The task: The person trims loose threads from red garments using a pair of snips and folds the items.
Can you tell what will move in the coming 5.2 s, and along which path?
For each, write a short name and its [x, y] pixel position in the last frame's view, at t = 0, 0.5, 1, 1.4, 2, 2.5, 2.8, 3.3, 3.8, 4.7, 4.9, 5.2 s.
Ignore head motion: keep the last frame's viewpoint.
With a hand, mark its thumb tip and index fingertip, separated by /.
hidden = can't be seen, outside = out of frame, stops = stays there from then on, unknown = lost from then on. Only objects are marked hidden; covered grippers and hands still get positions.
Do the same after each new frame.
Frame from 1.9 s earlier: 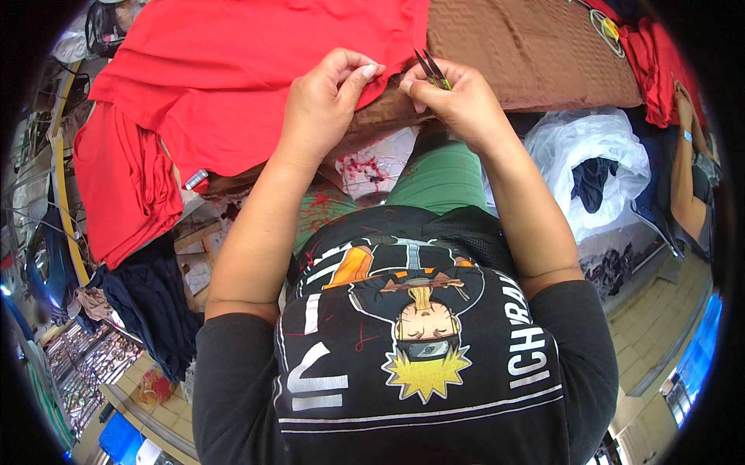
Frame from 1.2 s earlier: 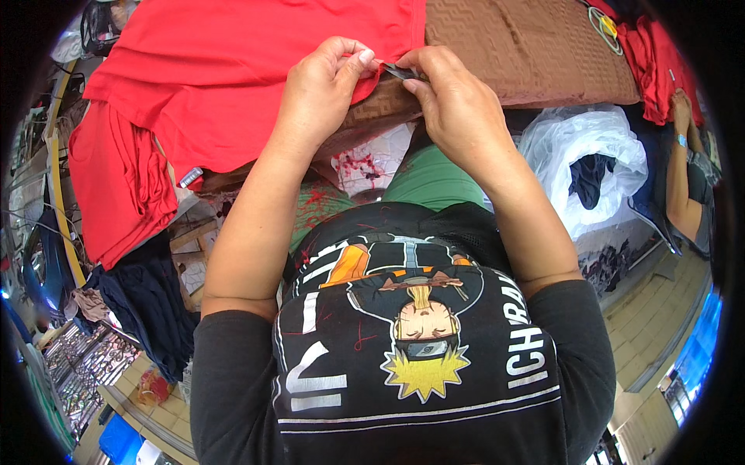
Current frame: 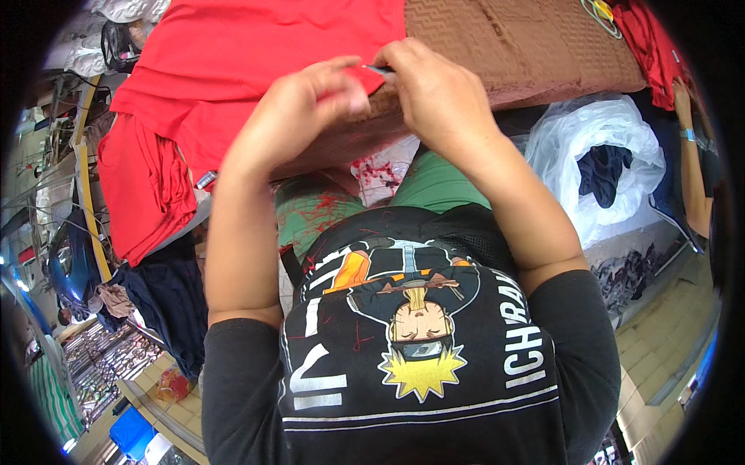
red sleeveless shirt: [256, 64] [256, 64] [264, 73] [259, 74] [271, 62] [271, 69] [269, 72] [270, 78] [269, 79] [271, 76] stops
yellow-handled thread snips: [382, 71] [509, 41] [425, 61] [444, 54] [452, 30] [445, 63] [442, 57] [452, 86] [438, 78] [438, 79] [440, 83] [431, 85]
left hand: [341, 98]/[352, 90] [366, 82]/[368, 55] [323, 150]/[317, 137] [360, 146]/[363, 116] [413, 61]/[413, 50] [408, 62]/[406, 54] [416, 70]/[411, 60] [408, 68]/[404, 71] [409, 68]/[403, 70] [412, 70]/[401, 71] [410, 68]/[401, 70] [417, 74]/[405, 82]
right hand: [396, 74]/[394, 59] [474, 40]/[481, 11] [416, 64]/[417, 50] [421, 57]/[429, 52] [422, 35]/[421, 53] [425, 69]/[434, 56] [427, 63]/[430, 49] [451, 89]/[448, 77] [431, 82]/[431, 72] stops

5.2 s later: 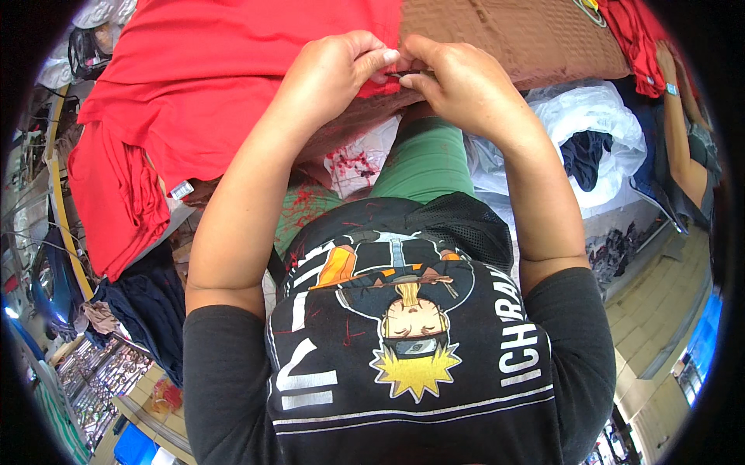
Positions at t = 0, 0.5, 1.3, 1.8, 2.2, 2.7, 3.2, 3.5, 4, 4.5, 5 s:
red sleeveless shirt: [235, 70] [226, 54] [238, 48] [248, 48] [237, 10] outside outside [276, 50] [271, 55] [295, 60] [267, 76]
yellow-handled thread snips: [409, 73] [575, 34] [432, 29] [447, 81] outside outside [553, 20] [592, 43] [553, 46] [508, 54] [425, 80]
left hand: [395, 63]/[381, 71] [372, 60]/[396, 49] [368, 90]/[369, 76] [370, 102]/[364, 81] outside unknown
right hand: [410, 76]/[411, 61] [556, 42]/[556, 23] [404, 12]/[408, 37] [415, 85]/[411, 84] outside unknown

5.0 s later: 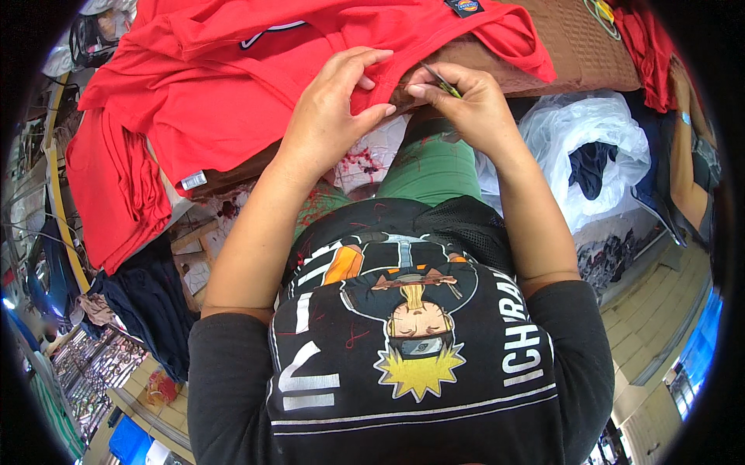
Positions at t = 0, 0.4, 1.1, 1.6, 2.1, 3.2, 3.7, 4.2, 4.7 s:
yellow-handled thread snips: [443, 83] [449, 78] [457, 88] [437, 44] [466, 69] [449, 87] [432, 87] [443, 88] [430, 98]
left hand: [390, 108]/[390, 55] [393, 98]/[374, 72] [396, 106]/[373, 79] [365, 74]/[362, 75] [395, 102]/[383, 73] [401, 79]/[394, 80] stops
right hand: [411, 91]/[410, 83] [415, 87]/[412, 84] [426, 89]/[425, 82] [404, 55]/[406, 53] [430, 74]/[430, 72] [445, 94]/[449, 84] [433, 92]/[443, 85] [440, 94]/[451, 86] [438, 103]/[450, 94]

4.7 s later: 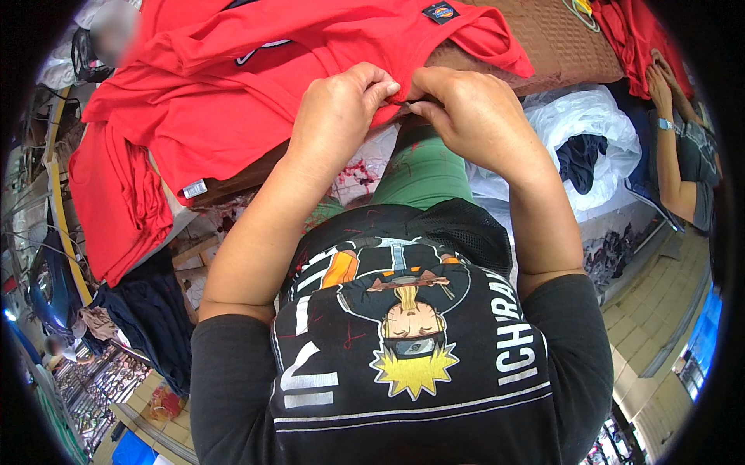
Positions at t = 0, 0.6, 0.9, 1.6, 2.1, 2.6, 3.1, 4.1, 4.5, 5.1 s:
red sleeveless shirt: [277, 77] [284, 70] [284, 70] [283, 68] [254, 69] [285, 64] [286, 68] [279, 71] [281, 73] [293, 41]
yellow-handled thread snips: [412, 102] [437, 97] [423, 101] [452, 66] [461, 54] [462, 49] [464, 49] [449, 79] [444, 86] [501, 63]
left hand: [387, 87]/[381, 84] [363, 136]/[331, 143] [355, 94]/[357, 82] [405, 76]/[398, 67] [394, 74]/[388, 69] [409, 53]/[399, 61] [408, 73]/[402, 66] [411, 73]/[401, 69] [415, 79]/[404, 73] [328, 104]/[340, 144]
right hand: [420, 106]/[430, 97] [435, 104]/[442, 88] [398, 112]/[400, 107] [423, 67]/[431, 99] [432, 49]/[440, 82] [436, 42]/[441, 66] [438, 43]/[443, 68] [439, 92]/[447, 76] [440, 95]/[448, 80] [480, 71]/[481, 56]

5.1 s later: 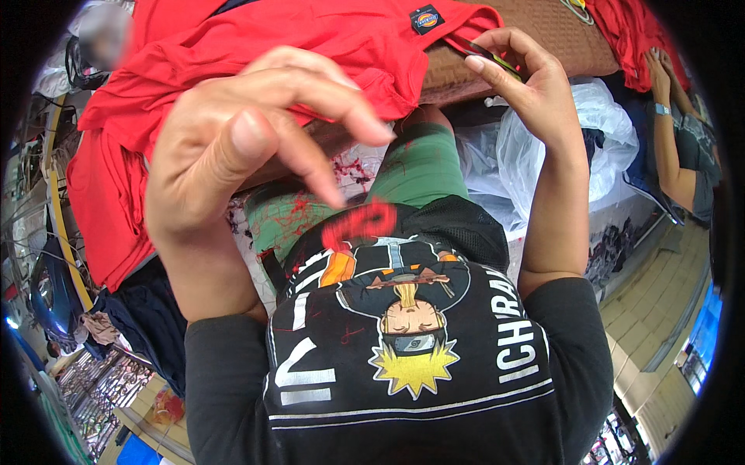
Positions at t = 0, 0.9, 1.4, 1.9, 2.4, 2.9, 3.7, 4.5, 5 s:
red sleeveless shirt: [268, 49] [268, 65] [248, 69] [252, 68] [256, 67] [257, 74] [199, 89] [234, 73] [238, 68]
yellow-handled thread snips: [491, 58] [445, 55] [446, 52] [443, 54] [446, 57] [450, 68] [453, 80] [454, 24] [456, 26]
left hand: [300, 110]/[321, 147] [377, 73]/[391, 50] [370, 48]/[369, 41] [388, 77]/[386, 62] [389, 74]/[392, 64] [388, 67]/[385, 64] [354, 63]/[358, 79] [334, 50]/[329, 38] [332, 38]/[352, 56]
right hand: [470, 67]/[471, 52] [411, 60]/[412, 72] [406, 59]/[417, 74] [405, 60]/[415, 77] [414, 57]/[413, 78] [440, 77]/[437, 67] [446, 94]/[452, 74] [410, 23]/[408, 25] [406, 32]/[408, 12]

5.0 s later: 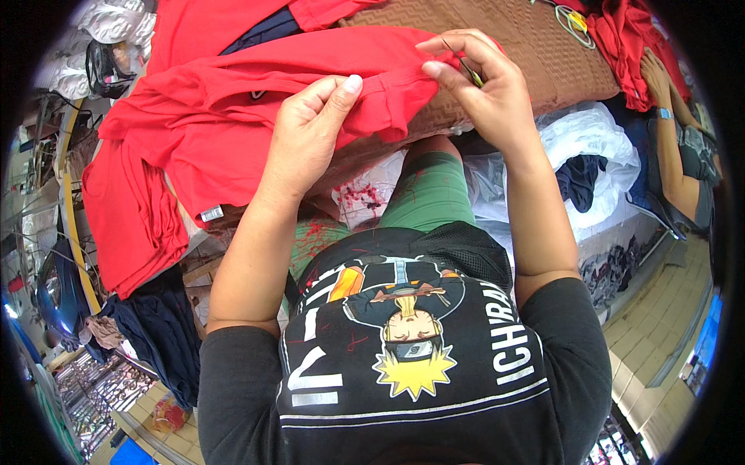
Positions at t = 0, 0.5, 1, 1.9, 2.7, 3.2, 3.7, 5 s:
red sleeveless shirt: [268, 102] [262, 106] [264, 105] [264, 110] [279, 110] [254, 111] [264, 117] [286, 114]
yellow-handled thread snips: [467, 67] [488, 96] [439, 99] [513, 94] [477, 104] [495, 96] [478, 118] [463, 123]
left hand: [354, 78]/[371, 94] [372, 105]/[380, 94] [372, 104]/[381, 92] [412, 95]/[405, 62] [399, 116]/[380, 67] [422, 113]/[431, 74] [426, 83]/[409, 89] [402, 139]/[404, 115]
right hand: [421, 74]/[423, 54] [435, 99]/[440, 82] [424, 108]/[433, 88] [489, 69]/[483, 85] [432, 96]/[430, 92] [445, 94]/[441, 88] [459, 123]/[465, 105] [423, 135]/[425, 123]

